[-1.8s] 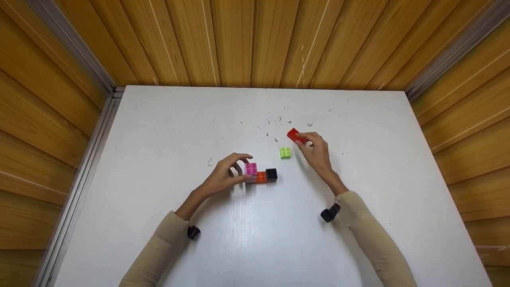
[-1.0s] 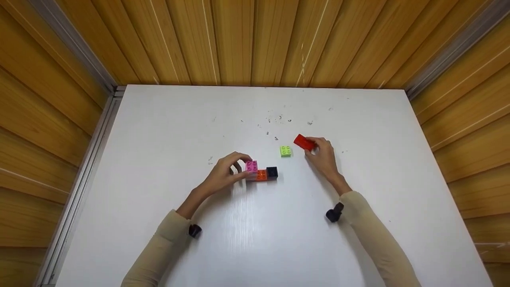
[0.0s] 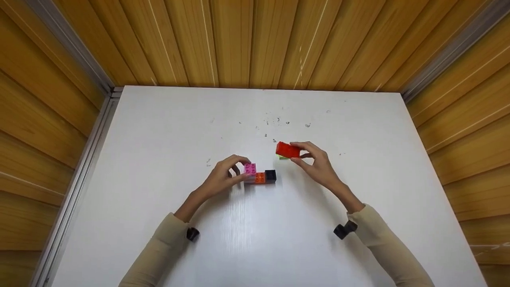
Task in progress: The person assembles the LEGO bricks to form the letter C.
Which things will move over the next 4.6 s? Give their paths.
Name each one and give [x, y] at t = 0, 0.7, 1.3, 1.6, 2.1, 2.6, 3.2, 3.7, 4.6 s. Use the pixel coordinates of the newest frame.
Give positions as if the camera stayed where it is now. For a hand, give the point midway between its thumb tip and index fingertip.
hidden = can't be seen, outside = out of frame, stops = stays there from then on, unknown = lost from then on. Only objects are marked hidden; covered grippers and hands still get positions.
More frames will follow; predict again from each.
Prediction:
long red LEGO brick: [288, 151] [266, 167] stops
right hand: [294, 155] [273, 172] [269, 172] [270, 172] [270, 172] [270, 173] [262, 171] [263, 171] [292, 152]

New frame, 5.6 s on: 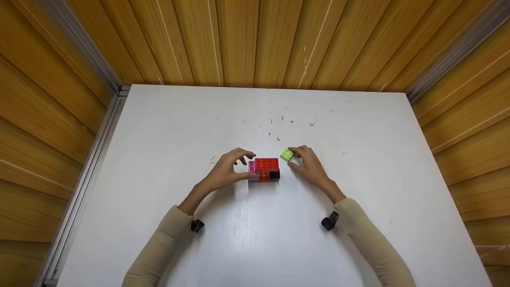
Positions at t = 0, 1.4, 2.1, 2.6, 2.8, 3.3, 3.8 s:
lime green LEGO brick: [287, 155] [281, 166] stops
right hand: [292, 158] [283, 171] stops

